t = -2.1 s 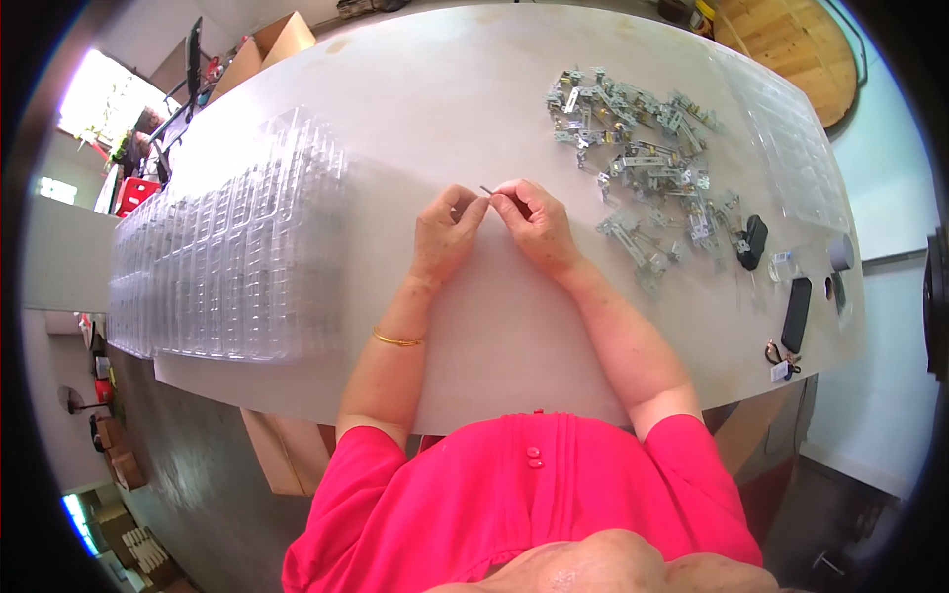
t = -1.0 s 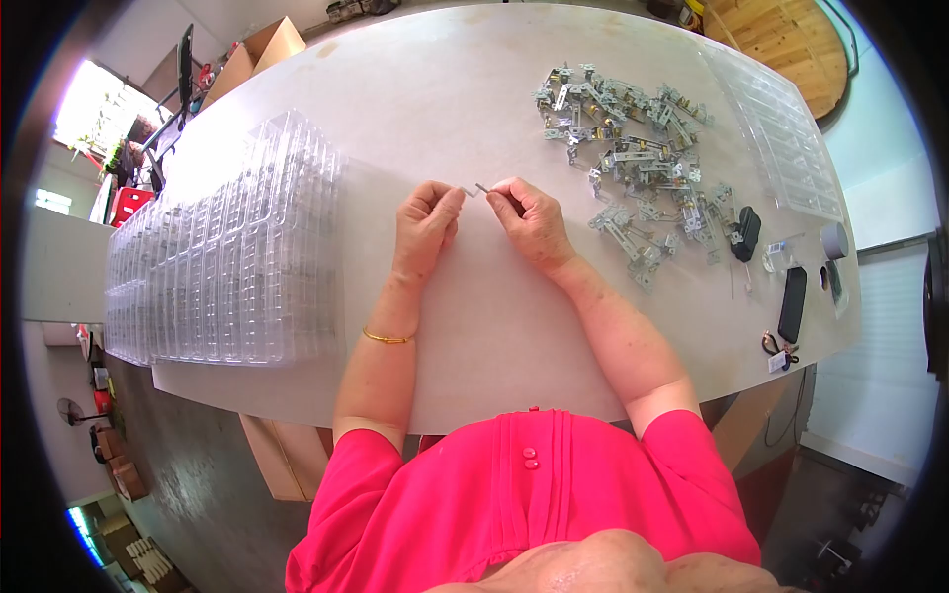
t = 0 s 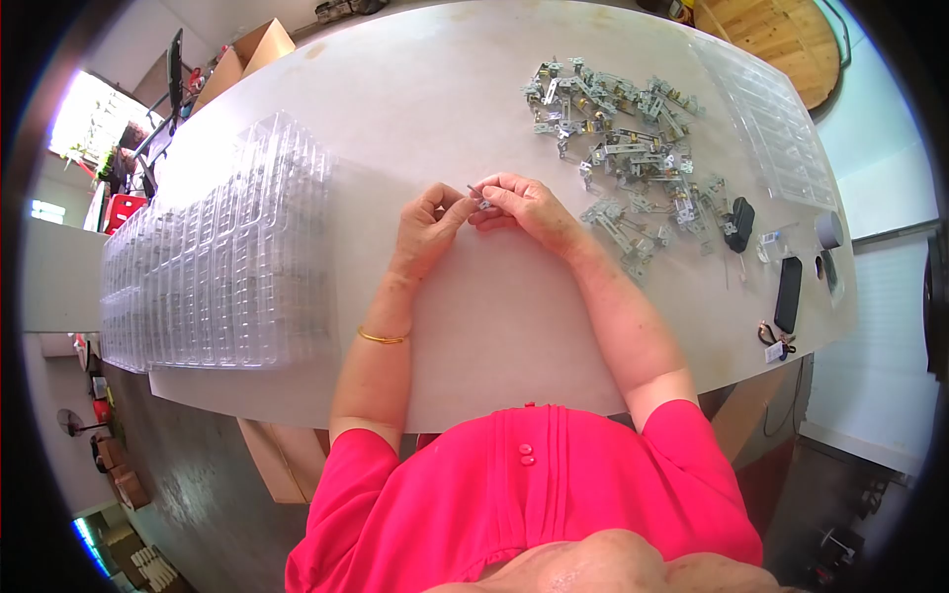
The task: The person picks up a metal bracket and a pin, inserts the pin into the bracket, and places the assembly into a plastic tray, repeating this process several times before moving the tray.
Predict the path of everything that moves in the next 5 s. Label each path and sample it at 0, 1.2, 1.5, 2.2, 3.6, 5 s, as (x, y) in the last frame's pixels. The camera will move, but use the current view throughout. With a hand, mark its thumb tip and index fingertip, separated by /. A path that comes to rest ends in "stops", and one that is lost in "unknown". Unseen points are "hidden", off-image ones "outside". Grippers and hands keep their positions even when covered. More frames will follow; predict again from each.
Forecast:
thin metal pin: (474, 190) (471, 191) (507, 160) (469, 178) (474, 176) (481, 173)
metal bracket: (477, 205) (445, 221) (470, 176) (450, 181) (450, 181) (470, 207)
left hand: (468, 200)/(464, 207) (445, 184)/(462, 201) (440, 185)/(459, 165) (441, 185)/(453, 197) (437, 182)/(448, 199) (481, 211)/(466, 215)
right hand: (487, 188)/(474, 194) (482, 200)/(476, 197) (513, 164)/(503, 165) (478, 188)/(474, 188) (480, 187)/(480, 189) (488, 180)/(481, 176)

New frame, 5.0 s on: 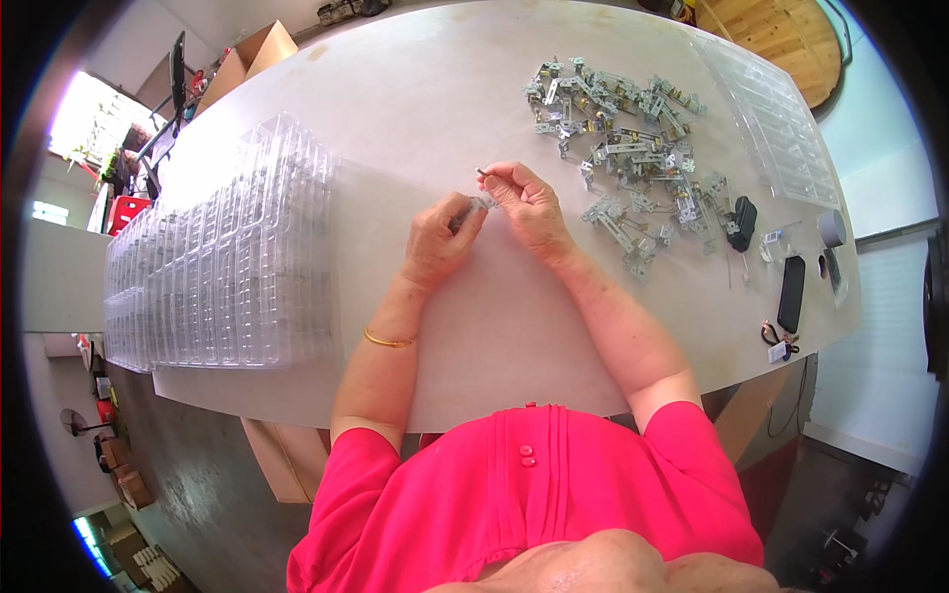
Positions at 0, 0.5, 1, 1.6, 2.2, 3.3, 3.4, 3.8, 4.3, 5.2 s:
thin metal pin: (482, 173) (494, 164) (476, 177) (469, 186) (501, 157) (506, 160) (499, 164) (494, 168) (488, 175) (478, 184)
metal bracket: (472, 208) (476, 190) (461, 174) (468, 177) (478, 180) (423, 185) (369, 207) (130, 236) (169, 219) hidden
left hand: (482, 212)/(467, 215) (466, 202)/(464, 199) (461, 193)/(451, 186) (468, 197)/(458, 186) (463, 199)/(471, 204) (425, 206)/(414, 198) (365, 239)/(353, 224) (133, 247)/(137, 250) (165, 226)/(164, 232) (166, 214)/(164, 218)
right hand: (489, 180)/(482, 176) (500, 171)/(493, 170) (487, 189)/(486, 184) (483, 195)/(485, 193) (506, 166)/(499, 164) (509, 171)/(502, 169) (504, 175)/(496, 174) (502, 177)/(494, 178) (493, 183)/(488, 181) (485, 189)/(481, 189)

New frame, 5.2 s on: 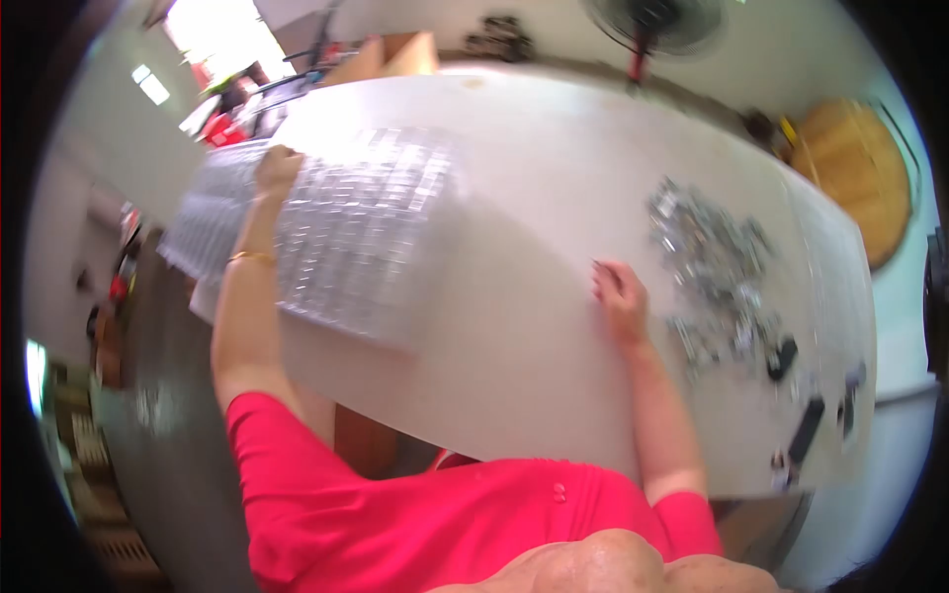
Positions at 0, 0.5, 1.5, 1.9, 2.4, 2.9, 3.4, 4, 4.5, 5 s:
thin metal pin: (596, 262) hidden hidden (603, 258) (592, 240) (596, 244) (594, 244) (611, 239) (596, 243) (595, 247)
metal bracket: (679, 332) (679, 332) (678, 312) (561, 228) (568, 234) (570, 235) (571, 242) (586, 261) (566, 234) (570, 240)
left hand: (297, 155)/(291, 158) (645, 343)/(658, 335) (686, 322)/(696, 310) (575, 222)/(575, 227) (570, 236)/(566, 244) (569, 237)/(566, 243) (573, 244)/(567, 247) (586, 261)/(579, 261) (565, 235)/(562, 244) (571, 241)/(566, 245)
right hand: (601, 269)/(597, 267) (532, 323)/(534, 314) (534, 343)/(527, 332) (606, 271)/(606, 269) (592, 246)/(590, 246) (598, 253)/(596, 252) (600, 256)/(602, 250) (611, 248)/(610, 248) (599, 255)/(600, 256) (599, 256)/(600, 257)

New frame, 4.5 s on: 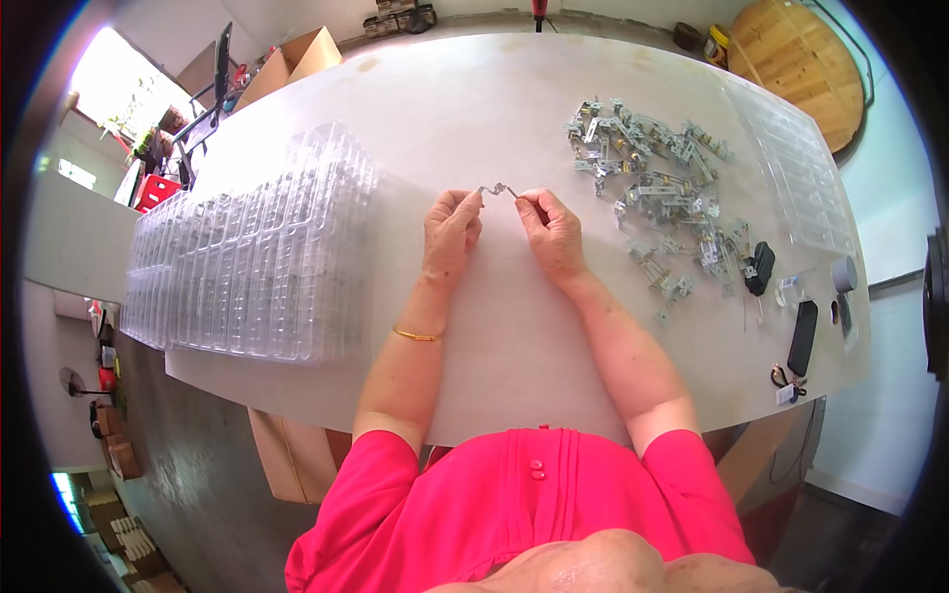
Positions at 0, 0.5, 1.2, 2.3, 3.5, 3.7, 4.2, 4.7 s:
metal bracket: (485, 191) (493, 196) (509, 205) (499, 211) (488, 196) (491, 198) (491, 197) (498, 209)
left hand: (476, 193)/(476, 204) (485, 198)/(481, 204) (494, 208)/(490, 212) (473, 194)/(496, 197) (483, 197)/(492, 214) (488, 199)/(494, 218) (485, 203)/(487, 218) (497, 214)/(492, 224)

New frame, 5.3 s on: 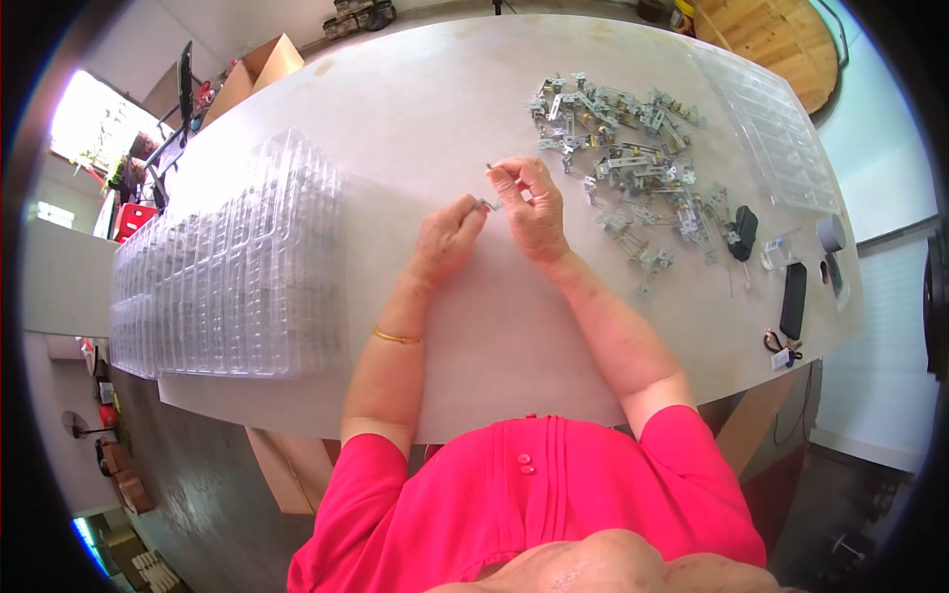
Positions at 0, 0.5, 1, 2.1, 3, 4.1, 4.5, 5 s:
thin metal pin: (489, 168) (473, 180) (475, 181) (474, 181) (481, 177) (486, 177) stops
metal bracket: (480, 206) (451, 190) (452, 190) (467, 203) (466, 176) (463, 186) (459, 183) (451, 187)
left hand: (479, 207)/(474, 219) (449, 191)/(457, 207) (450, 194)/(457, 210) (474, 208)/(464, 213) (469, 195)/(461, 193) (462, 196)/(453, 202) (459, 196)/(446, 202) (455, 200)/(442, 203)
right hand: (493, 173)/(493, 174) (481, 188)/(483, 189) (483, 188)/(485, 188) (482, 184)/(479, 187) (489, 184)/(492, 181) (496, 185)/(496, 186) stops

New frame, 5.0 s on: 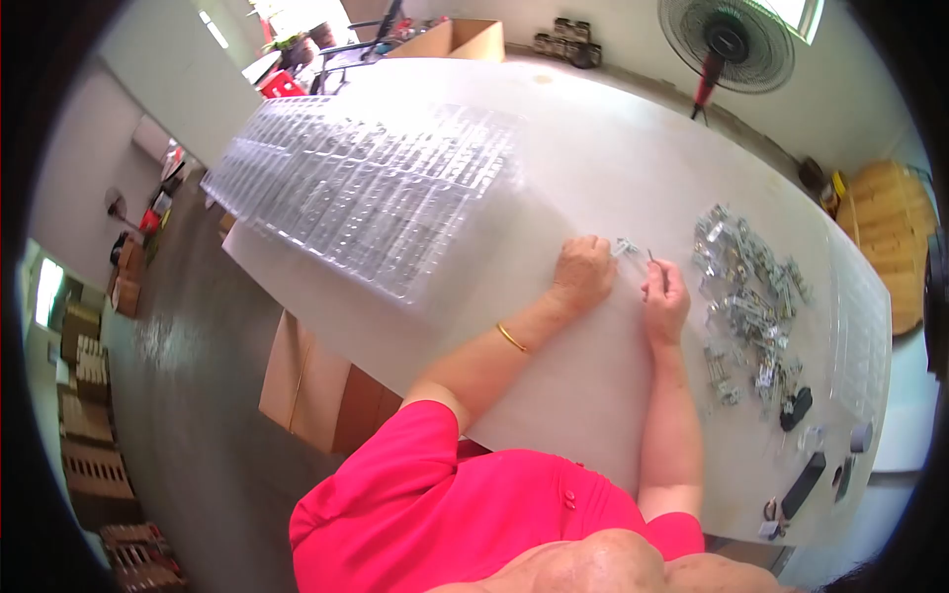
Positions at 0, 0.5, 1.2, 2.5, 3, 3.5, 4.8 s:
thin metal pin: (651, 256) (657, 257) (655, 258) (634, 266) (606, 285) (607, 284) (663, 260)
metal bracket: (618, 249) (578, 244) (322, 189) hidden hidden hidden hidden
metal bracket: (722, 385) (722, 385) (722, 385) (722, 385) (722, 385) (737, 389) (607, 287)
left hand: (615, 260)/(605, 257) (564, 260)/(555, 260) (318, 196)/(311, 205) (486, 235)/(487, 232) (719, 424)/(725, 412) (720, 425)/(728, 407) (586, 272)/(577, 266)
right hand: (654, 266)/(650, 265) (660, 267)/(655, 267) (658, 267)/(653, 270) (641, 277)/(641, 277) (612, 295)/(613, 294) (614, 293)/(615, 295) (661, 272)/(655, 274)

